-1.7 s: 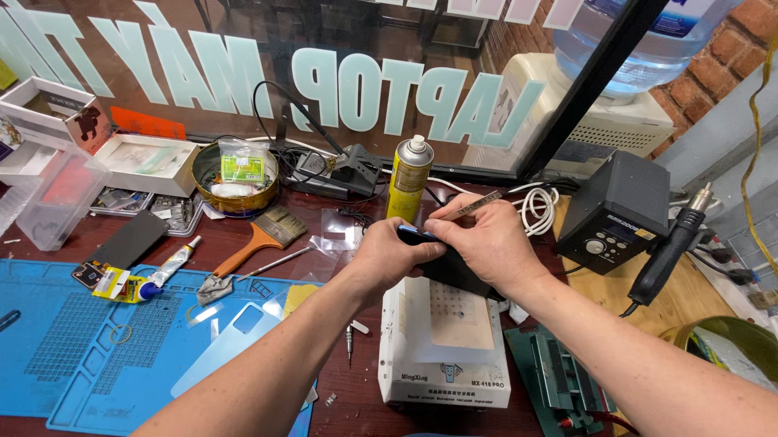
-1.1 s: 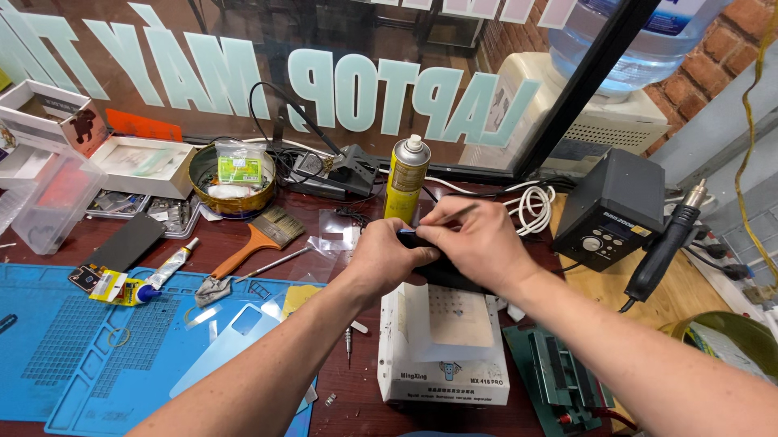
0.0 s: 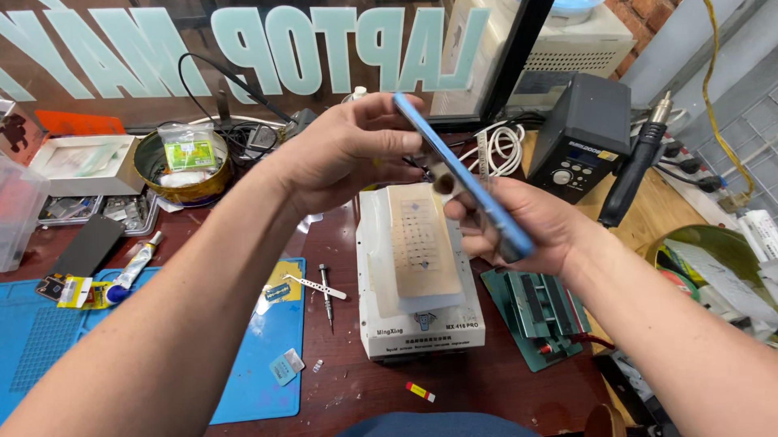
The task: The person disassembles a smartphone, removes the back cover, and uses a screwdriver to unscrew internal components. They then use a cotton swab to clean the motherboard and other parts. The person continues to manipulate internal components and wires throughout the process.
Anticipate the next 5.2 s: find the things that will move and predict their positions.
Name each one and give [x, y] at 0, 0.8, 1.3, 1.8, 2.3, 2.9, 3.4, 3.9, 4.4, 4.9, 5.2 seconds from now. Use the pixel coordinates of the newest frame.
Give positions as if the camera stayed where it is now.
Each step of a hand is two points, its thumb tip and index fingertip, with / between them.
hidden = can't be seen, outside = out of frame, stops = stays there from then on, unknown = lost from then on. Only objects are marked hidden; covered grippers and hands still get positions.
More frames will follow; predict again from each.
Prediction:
blue smartphone with exposed internals: [462, 176] [407, 246] [414, 242] [414, 242] [414, 242] [414, 242] [414, 242] [414, 242] [417, 239] stops
flat metal pry tool: [483, 158] [481, 183] [472, 176] [424, 196] [355, 256] [324, 217] [322, 293] [330, 222] [368, 214] [364, 212] [385, 190]
gray precision screwdriver: [327, 296] [327, 296] [327, 296] [329, 271] [275, 233] [317, 204] [480, 147] [487, 162] [490, 168] [497, 172] [455, 141]
perforated silver tweezers: [316, 286] [316, 286] [316, 286] [285, 267] hidden hidden [283, 265] stops
left hand: [409, 141]/[415, 118] [381, 238]/[369, 222] [339, 291]/[311, 302] [332, 288]/[319, 294] [300, 237]/[309, 245] [338, 240]/[334, 244] [311, 302]/[316, 289] [344, 232]/[343, 233] [387, 225]/[384, 226] [381, 220]/[380, 225] [378, 157]/[402, 167]
right hand: [468, 168]/[446, 190] [473, 175]/[464, 174] [467, 165]/[460, 163] [412, 186]/[407, 183] [333, 236]/[338, 226] [337, 214]/[329, 228] [483, 144]/[482, 142] [489, 158]/[492, 139] [491, 167]/[497, 145] [500, 168]/[503, 151] [471, 149]/[484, 149]

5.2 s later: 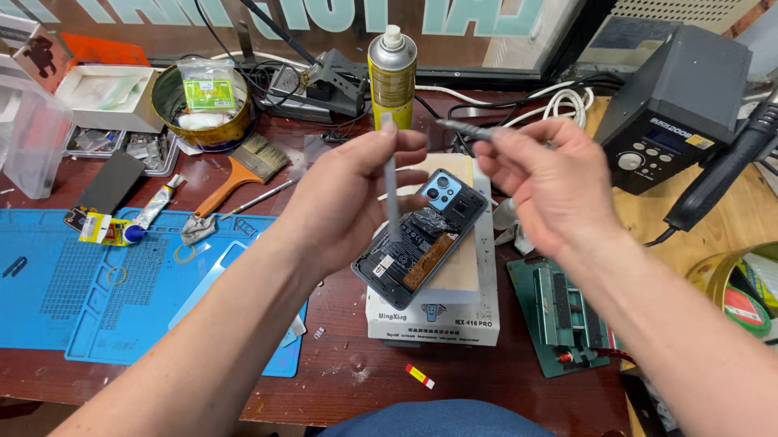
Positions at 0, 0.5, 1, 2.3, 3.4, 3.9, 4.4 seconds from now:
blue smartphone with exposed internals: [421, 239] [421, 239] [398, 248] [402, 247] [405, 250] stops
flat metal pry tool: [390, 177] [398, 210] [455, 215] [451, 218] [438, 231] stops
gray precision screwdriver: [474, 131] [387, 230] hidden hidden hidden hidden hidden
left hand: [385, 137]/[414, 150] [384, 168]/[415, 183] [397, 208]/[392, 203] [415, 199]/[397, 177] [403, 211]/[413, 194] [406, 213]/[413, 196] [406, 215]/[430, 182]
right hand: [503, 135]/[520, 137] [397, 235]/[404, 227] [471, 226]/[467, 213] [456, 227]/[453, 212] [443, 241]/[440, 229] [442, 242]/[448, 234] [444, 240]/[451, 234]

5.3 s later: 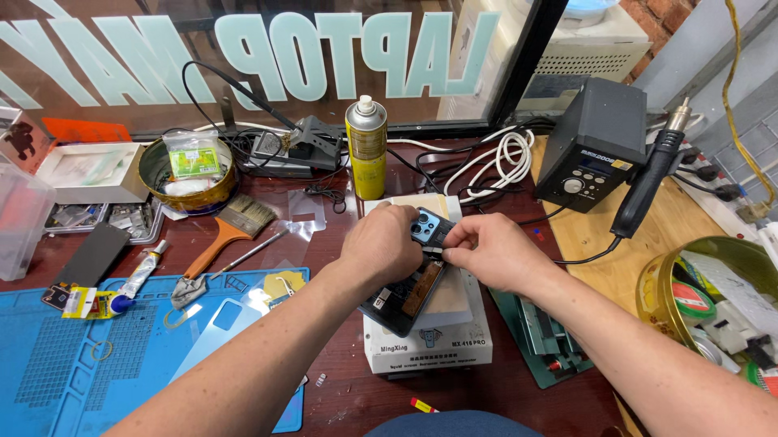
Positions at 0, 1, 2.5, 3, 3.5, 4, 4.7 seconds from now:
flat metal pry tool: [434, 250] [451, 247] [489, 190] [422, 203] [285, 262] [276, 274] [398, 151]
gray precision screwdriver: hidden hidden hidden [239, 364] [286, 305] [263, 309] [333, 188]
phone camera cover plate: [429, 228] [438, 227] [323, 209] [266, 301] [271, 307] [276, 313] [276, 313]
left hand: [414, 250]/[416, 220] [413, 248]/[416, 228] [316, 222]/[314, 233] [255, 307]/[254, 318] [267, 232]/[301, 245] [290, 247]/[295, 252] [364, 135]/[364, 139]
right hand: [448, 258]/[450, 253] [461, 244]/[458, 238] [495, 192]/[485, 201] [410, 188]/[406, 187] [285, 246]/[292, 238] [340, 198]/[338, 194] [501, 199]/[495, 198]

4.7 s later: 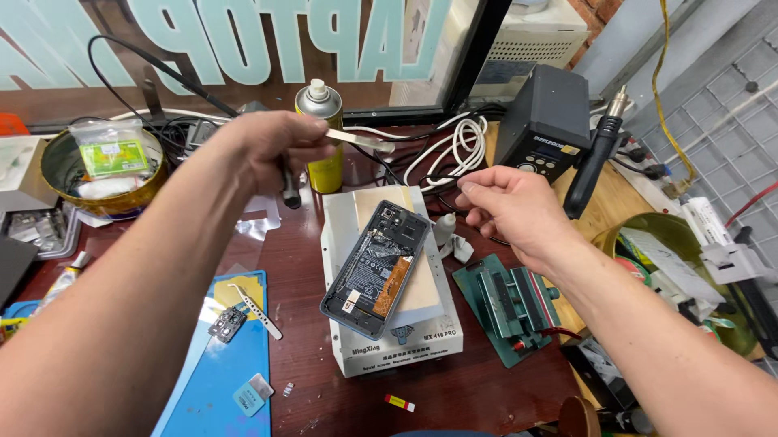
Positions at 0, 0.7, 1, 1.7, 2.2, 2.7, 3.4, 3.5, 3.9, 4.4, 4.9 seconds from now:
blue smartphone with exposed internals: [376, 268] [376, 268] [376, 268] [389, 268] [396, 258] stops
flat metal pry tool: [359, 141] [383, 200] stops
gray precision screwdriver: [288, 182] [302, 230] [371, 144] [429, 172] [424, 172] [394, 187] [388, 177] [389, 177] [388, 177] [392, 172] [396, 172]
left hand: [319, 124]/[320, 128] [333, 150]/[328, 163] [323, 97]/[331, 85] [390, 249]/[357, 203] [418, 285]/[368, 242] stops
right hand: [465, 187]/[459, 187] [416, 176]/[410, 168] [403, 165]/[386, 137] [425, 168]/[425, 152] [420, 171]/[417, 153] [383, 181]/[392, 160] [381, 175]/[359, 164] [377, 169]/[362, 161] [379, 177]/[361, 162] [392, 179]/[366, 166] [394, 174]/[372, 163]

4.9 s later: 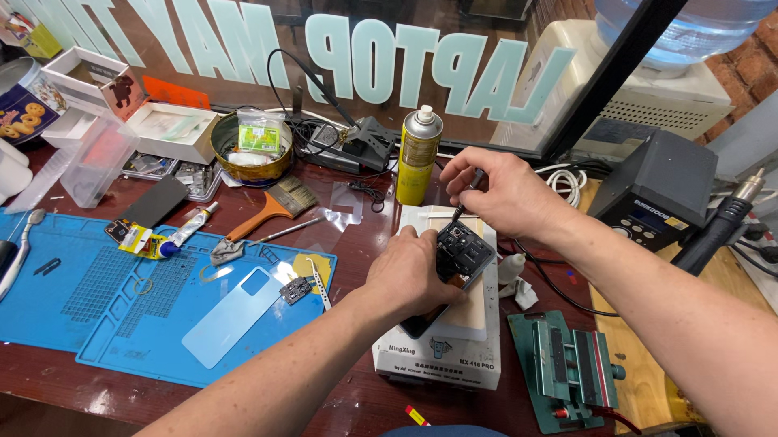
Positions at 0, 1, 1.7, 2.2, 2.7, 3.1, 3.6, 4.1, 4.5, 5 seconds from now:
gray precision screwdriver: [467, 195] [505, 201] [488, 210] [488, 204] [478, 210] [480, 216] [485, 206] [482, 208] [489, 200] [500, 198]
left hand: [462, 304]/[431, 251] [420, 228]/[422, 229] [438, 235]/[434, 236] [422, 229]/[423, 222] [429, 237]/[427, 226] [439, 235]/[435, 226] [423, 230]/[426, 212] [425, 235]/[427, 220] [438, 242]/[437, 227] [444, 239]/[443, 229]
right hand: [464, 196]/[448, 183] [501, 189]/[494, 177] [481, 200]/[485, 187] [478, 196]/[475, 185] [475, 196]/[473, 182] [474, 198]/[460, 189] [485, 199]/[462, 182] [479, 198]/[458, 184] [491, 201]/[468, 184] [498, 201]/[482, 179]

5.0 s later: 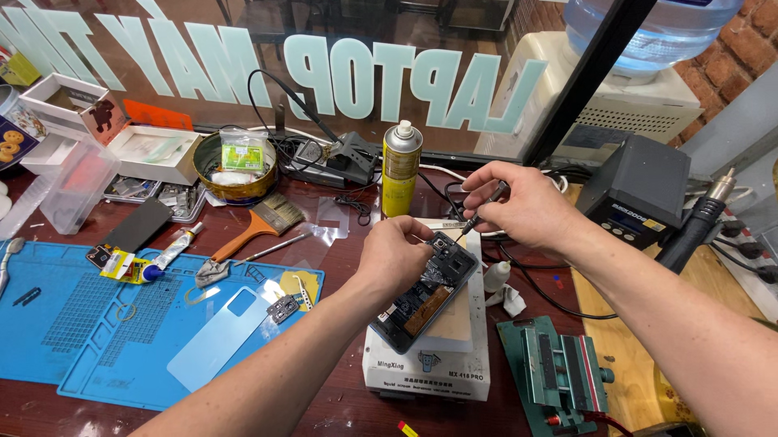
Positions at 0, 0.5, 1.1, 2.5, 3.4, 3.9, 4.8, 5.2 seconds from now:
gray precision screwdriver: [483, 209] [483, 209] [471, 215] [479, 221] [465, 226] [459, 228] [472, 220] [480, 210]
left hand: [430, 251]/[429, 241] [428, 254]/[428, 245] [429, 254]/[429, 244] [431, 254]/[430, 244] [416, 251]/[416, 233] [413, 242]/[413, 234] [425, 253]/[423, 239] [441, 254]/[442, 242]
right hand: [480, 212]/[465, 191] [481, 211]/[467, 192] [467, 218]/[448, 208] [472, 217]/[461, 205] [455, 219]/[439, 214] [454, 219]/[435, 208] [466, 218]/[448, 207] [475, 203]/[462, 189]

